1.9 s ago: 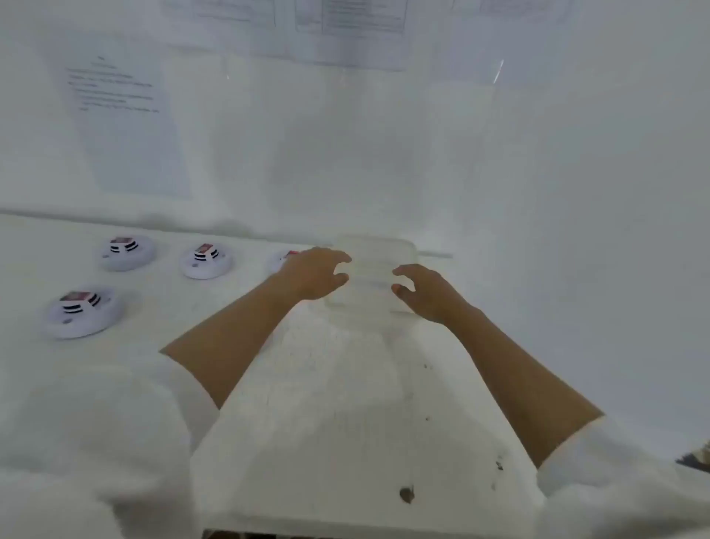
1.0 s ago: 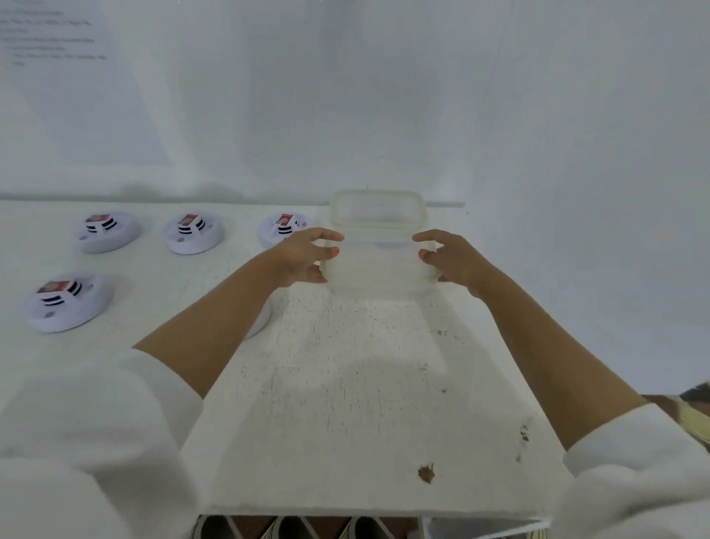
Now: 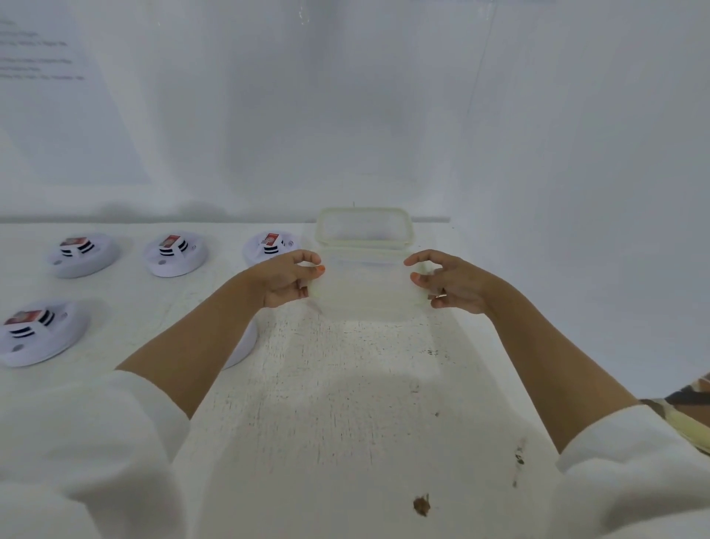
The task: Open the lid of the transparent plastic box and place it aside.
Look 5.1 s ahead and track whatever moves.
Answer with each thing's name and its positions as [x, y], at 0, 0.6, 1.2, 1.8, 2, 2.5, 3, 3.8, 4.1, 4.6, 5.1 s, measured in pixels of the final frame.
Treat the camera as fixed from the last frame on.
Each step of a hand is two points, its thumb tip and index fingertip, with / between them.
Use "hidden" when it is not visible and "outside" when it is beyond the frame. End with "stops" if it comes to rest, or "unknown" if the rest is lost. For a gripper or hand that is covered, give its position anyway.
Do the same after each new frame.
clear lid with green rim: [367, 279] [369, 278] [355, 299] [357, 301] [356, 300] [355, 299] [362, 291] [365, 282] [364, 277] [363, 263] [367, 307]
empty clear plastic box: [367, 295] [368, 294] [357, 315] [359, 317] [357, 316] [356, 315] [362, 307] [364, 298] [364, 294] [363, 284] [363, 284]
left hand: [323, 272]/[321, 266] [330, 262]/[318, 252] [330, 272]/[314, 260] [333, 277]/[324, 263] [331, 276]/[318, 266] [331, 271]/[334, 245] [337, 271]/[320, 236] [329, 281]/[336, 258] [329, 276]/[332, 253] [305, 257]/[298, 219] [290, 331]/[292, 315]
right hand: [409, 281]/[405, 269] [407, 294]/[400, 255] [389, 289]/[378, 261] [385, 293]/[378, 277] [384, 294]/[376, 277] [379, 296]/[371, 273] [389, 282]/[400, 237] [404, 276]/[400, 263] [401, 273]/[401, 258] [415, 268]/[417, 222] [433, 332]/[426, 313]

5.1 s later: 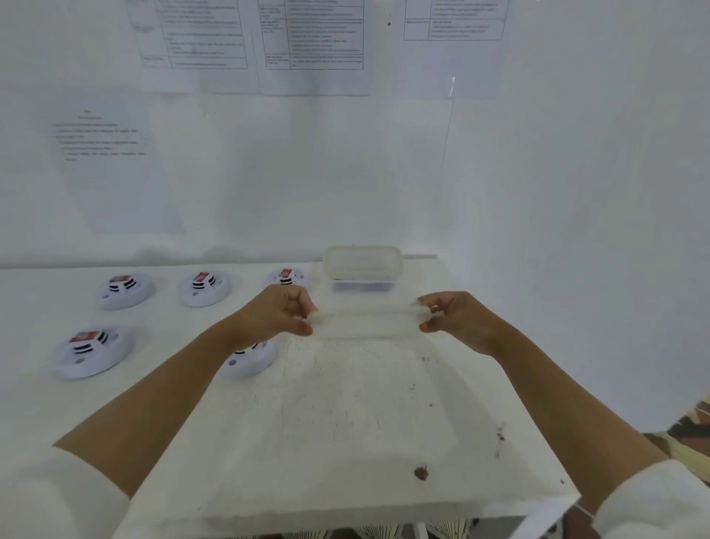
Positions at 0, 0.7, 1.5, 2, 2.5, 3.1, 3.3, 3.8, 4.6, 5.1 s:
clear lid with green rim: [368, 319] [366, 374] [364, 369] [362, 366] [365, 374] stops
left hand: [309, 334]/[311, 318] [294, 380]/[323, 378] [330, 371]/[327, 348] [325, 344]/[322, 336] [314, 270]/[315, 280] [338, 259]/[341, 251] [338, 263]/[342, 252] [339, 261]/[337, 255] [347, 257]/[335, 241] [348, 258]/[351, 245]
right hand: [422, 332]/[415, 315] [443, 375]/[406, 365] [402, 369]/[401, 353] [401, 349]/[397, 339] [407, 265]/[403, 260] [389, 260]/[383, 249] [391, 261]/[384, 251] [389, 260]/[386, 247] [384, 243]/[379, 236] [379, 250]/[372, 241]

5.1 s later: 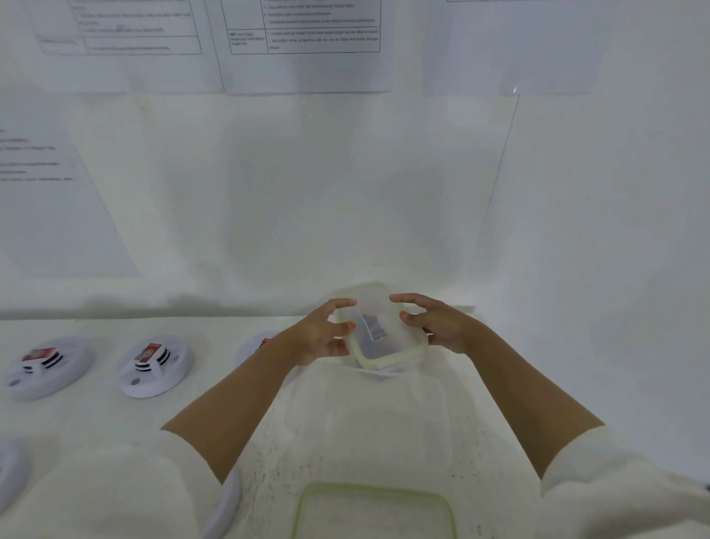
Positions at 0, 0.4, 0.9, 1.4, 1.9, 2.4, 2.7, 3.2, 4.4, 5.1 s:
clear lid with green rim: [380, 323] [378, 323] [381, 321] [377, 324] [372, 327] [378, 298] [378, 300] [387, 487] outside [378, 536]
left hand: [354, 328]/[358, 305] [352, 323]/[355, 313] [360, 327]/[348, 291] [328, 301]/[299, 294] [328, 345]/[339, 315] [318, 306]/[311, 257] [306, 311]/[308, 272] [287, 471]/[310, 493] outside/[327, 498] outside/[325, 470]
right hand: [398, 315]/[388, 301] [398, 316]/[390, 301] [405, 341]/[406, 287] [407, 313]/[413, 284] [412, 331]/[405, 309] [432, 305]/[439, 260] [446, 306]/[452, 275] [488, 501]/[484, 501] outside/[432, 528] outside/[431, 494]

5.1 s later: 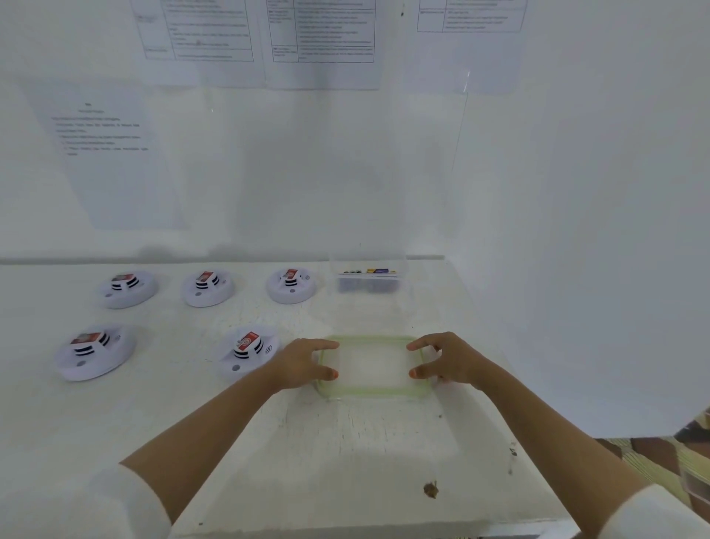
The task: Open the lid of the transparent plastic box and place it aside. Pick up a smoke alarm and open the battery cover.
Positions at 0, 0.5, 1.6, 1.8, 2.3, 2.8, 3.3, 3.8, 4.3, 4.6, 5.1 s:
white round smoke alarm: [250, 351] [250, 351] [250, 351] [251, 350] [254, 352] [252, 330] [315, 291] [385, 285] [371, 261] [372, 262] [370, 268]
left hand: [337, 371]/[338, 340] [338, 370]/[338, 340] [228, 373]/[233, 326] [232, 369]/[238, 318] [239, 384]/[252, 325] [238, 359]/[250, 305] [301, 318]/[308, 264] [386, 317]/[376, 253] [382, 295]/[373, 251] [376, 298]/[361, 236] [371, 305]/[364, 240]
right hand: [409, 373]/[407, 349] [409, 369]/[407, 343] [251, 363]/[272, 319] [245, 373]/[275, 318] [252, 375]/[266, 337] [245, 360]/[264, 310] [312, 322]/[325, 272] [387, 313]/[385, 265] [390, 253]/[375, 269] [380, 262]/[375, 263] [377, 272]/[379, 260]

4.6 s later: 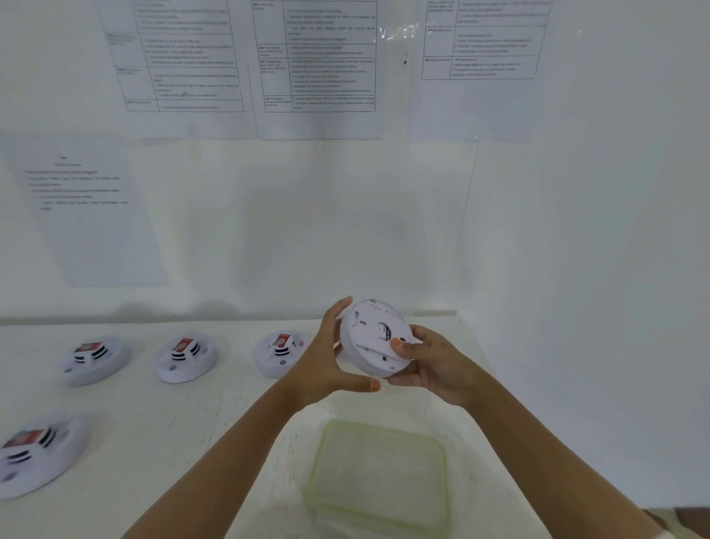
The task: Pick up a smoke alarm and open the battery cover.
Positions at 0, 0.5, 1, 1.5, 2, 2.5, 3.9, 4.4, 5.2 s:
white round smoke alarm: [376, 338] [373, 346] [367, 346] [363, 342] [354, 347] [355, 349] [352, 354] [351, 353] [346, 351]
white battery cover plate: [382, 332] [374, 343] [368, 343] [362, 338] [356, 343] [357, 345] [355, 351] [353, 350] [349, 348]
left hand: [381, 388]/[362, 307] [375, 397]/[366, 312] [368, 395]/[362, 315] [364, 388]/[356, 312] [357, 390]/[354, 319] [356, 391]/[355, 321] [352, 395]/[354, 326] [351, 396]/[349, 323] [345, 396]/[346, 321]
right hand: [385, 342]/[379, 336] [382, 353]/[383, 334] [374, 357]/[379, 332] [362, 366]/[357, 310] [353, 369]/[345, 319] [355, 374]/[352, 328] [363, 380]/[351, 335] [358, 372]/[344, 325] [359, 374]/[341, 318]

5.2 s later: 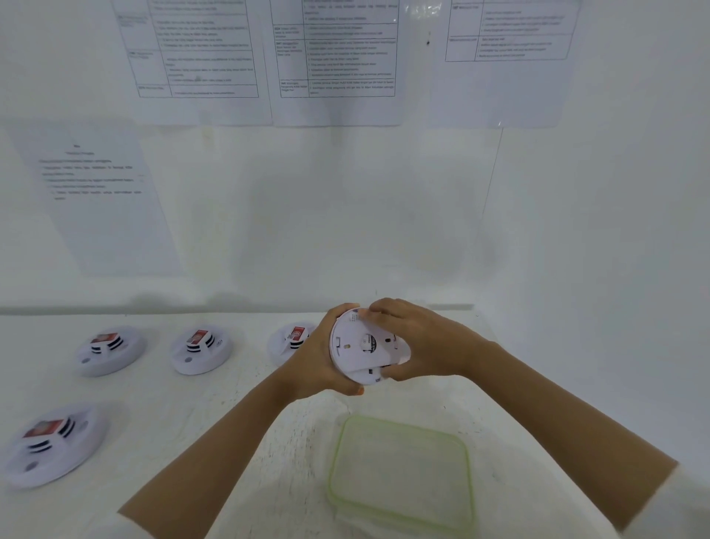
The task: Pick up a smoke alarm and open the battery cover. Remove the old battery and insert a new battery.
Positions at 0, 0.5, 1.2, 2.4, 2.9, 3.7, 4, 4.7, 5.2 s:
white round smoke alarm: [365, 346] [365, 344] [358, 358] [310, 419] [336, 381] [348, 345] [350, 346] stops
white battery cover plate: [369, 343] [369, 339] [370, 358] [402, 482] stops
left hand: [365, 392]/[365, 315] [367, 388]/[367, 314] [361, 412]/[353, 326] [317, 497]/[305, 372] [338, 450]/[335, 341] [348, 393]/[345, 318] [350, 394]/[347, 319] [351, 399]/[351, 320] [349, 393]/[350, 320]
right hand: [379, 369]/[360, 312] [390, 361]/[370, 317] [382, 384]/[365, 327] [389, 454]/[381, 414] [350, 396]/[343, 344] [356, 359]/[354, 327] [356, 358]/[355, 327] [360, 364]/[364, 333] [364, 365]/[377, 354]

